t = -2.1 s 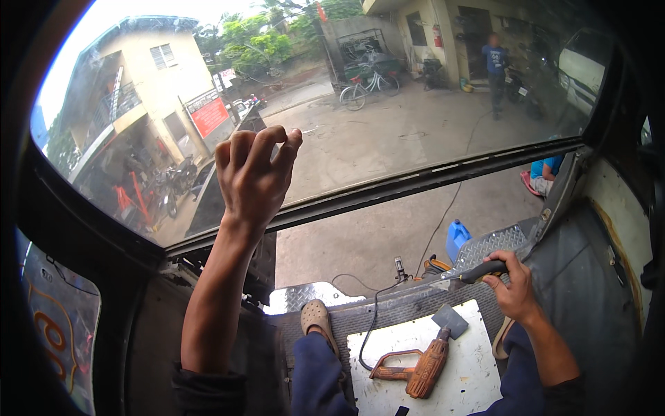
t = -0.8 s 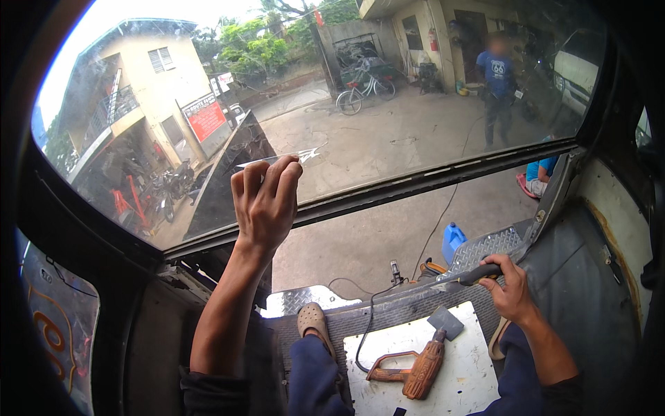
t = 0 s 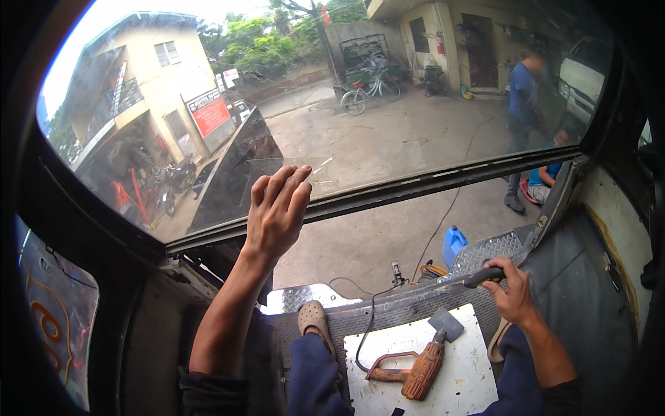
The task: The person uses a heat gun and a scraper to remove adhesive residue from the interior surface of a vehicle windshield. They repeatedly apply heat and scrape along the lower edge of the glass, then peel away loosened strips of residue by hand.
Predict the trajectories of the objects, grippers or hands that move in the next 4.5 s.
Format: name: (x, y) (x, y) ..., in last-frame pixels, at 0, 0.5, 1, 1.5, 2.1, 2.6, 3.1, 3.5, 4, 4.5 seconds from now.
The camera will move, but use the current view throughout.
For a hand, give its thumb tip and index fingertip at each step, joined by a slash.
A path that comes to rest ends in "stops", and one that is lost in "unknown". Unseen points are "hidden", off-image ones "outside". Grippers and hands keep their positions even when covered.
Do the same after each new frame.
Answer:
wide strip of clear film: (296, 170) (292, 179) (285, 195) (281, 206) (282, 222) (287, 233) (292, 241) (295, 248) (298, 258) (321, 301)
left hand: (302, 194)/(305, 186) (300, 204)/(303, 197) (295, 220)/(299, 214) (290, 231)/(294, 228) (296, 243)/(297, 240) (302, 252)/(302, 251) (306, 262)/(306, 265) (312, 271)/(311, 274) (314, 284)/(314, 287) (318, 305)/(317, 303)

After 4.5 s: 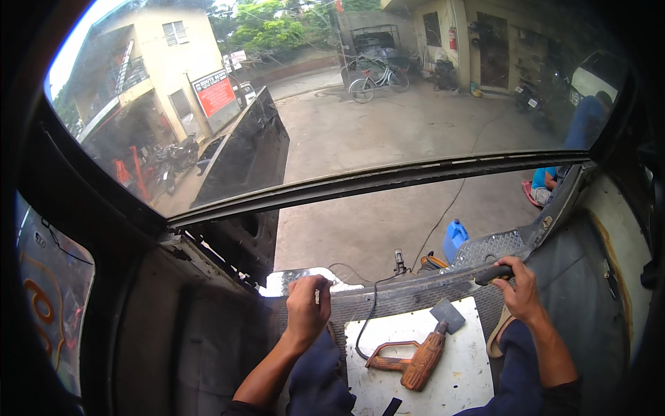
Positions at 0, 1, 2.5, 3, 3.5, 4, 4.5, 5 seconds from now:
wide strip of clear film: (330, 283) (371, 365) hidden hidden hidden hidden hidden hidden
small strip of clear film: hidden hidden hidden hidden hidden (360, 142) (370, 150) (365, 171)
left hand: (327, 287)/(327, 285) (391, 335)/(399, 321) (351, 136)/(349, 134) (356, 140)/(351, 140) (354, 139)/(348, 129) (352, 139)/(353, 137) (358, 161)/(359, 157) (362, 181)/(363, 179)

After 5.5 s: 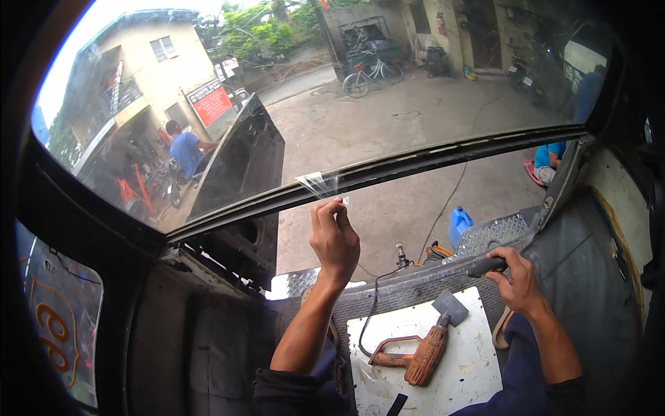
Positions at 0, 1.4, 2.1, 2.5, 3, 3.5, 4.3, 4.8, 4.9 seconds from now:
metal scraper with black and yellow handle: (463, 271) (470, 280) (462, 276) (473, 275) stops
small strip of clear film: (324, 187) (376, 381) (366, 375) stops
crinkled strip of clear film: hidden hidden hidden hidden hidden hidden (355, 111) (381, 113) (385, 117)
left hand: (340, 206)/(339, 205) (383, 379)/(390, 379) (307, 125)/(300, 115) (314, 107)/(311, 106) (314, 109)/(309, 111) (336, 120)/(328, 120) (335, 119)/(331, 114) (362, 140)/(357, 113) (366, 146)/(362, 111)

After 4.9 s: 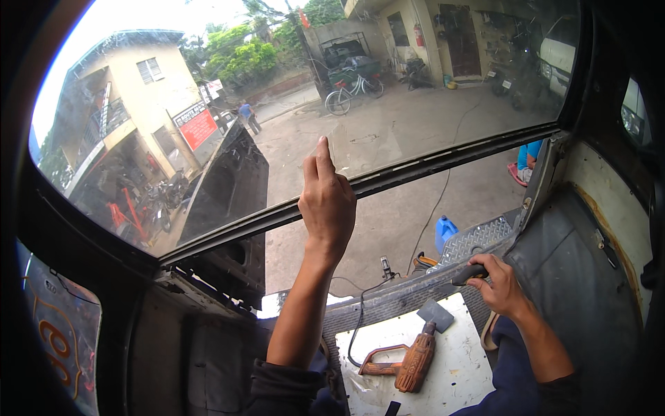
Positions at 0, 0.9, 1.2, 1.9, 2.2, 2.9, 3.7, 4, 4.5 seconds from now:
metal scraper with black and yellow handle: (451, 281) (448, 284) (447, 285) (445, 287) (449, 287) (451, 292) (442, 294) (445, 293) (450, 291)
crinkled strip of clear film: (332, 148) (354, 196) (355, 209) (340, 206) (376, 279) (358, 380) (359, 374) stops
left hand: (330, 170)/(323, 139) (344, 219)/(351, 191) (344, 232)/(340, 197) (344, 251)/(345, 223) (375, 293)/(375, 274) (370, 393)/(395, 379) (214, 174)/(207, 173) (231, 153)/(222, 147) (226, 146)/(220, 147)

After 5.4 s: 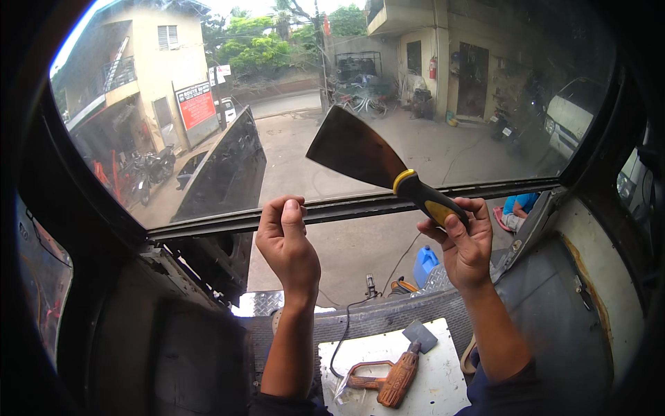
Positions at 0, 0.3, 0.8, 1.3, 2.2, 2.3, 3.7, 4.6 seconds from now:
metal scraper with black and yellow handle: (390, 173) (419, 157) (418, 158) (414, 154) (403, 190) (412, 185) (399, 161) (396, 174)
left hand: (290, 200)/(304, 203) (300, 207)/(306, 218) (293, 210)/(298, 220) (293, 211)/(299, 221) (425, 238)/(413, 201) (428, 236)/(410, 198) (389, 244)/(383, 226) (384, 245)/(377, 228)
right hand: (454, 218)/(457, 202) (468, 206)/(473, 193) (461, 206)/(470, 195) (458, 218)/(469, 209) (416, 252)/(426, 225) (423, 239)/(427, 208) (414, 207)/(408, 180) (407, 218)/(409, 191)

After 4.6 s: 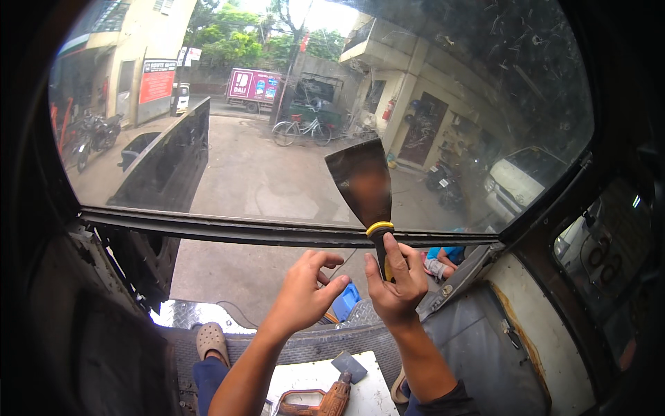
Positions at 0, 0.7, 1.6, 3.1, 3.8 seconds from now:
metal scraper with black and yellow handle: (375, 213) (382, 206) (379, 201) (399, 196) (414, 198)
left hand: (348, 279)/(340, 261) (362, 271)/(355, 232) (378, 257)/(383, 208) (395, 254)/(405, 198) (408, 250)/(416, 193)
right hand: (375, 257)/(388, 232) (382, 253)/(401, 220) (383, 248)/(397, 217) (405, 243)/(420, 214) (420, 238)/(434, 208)

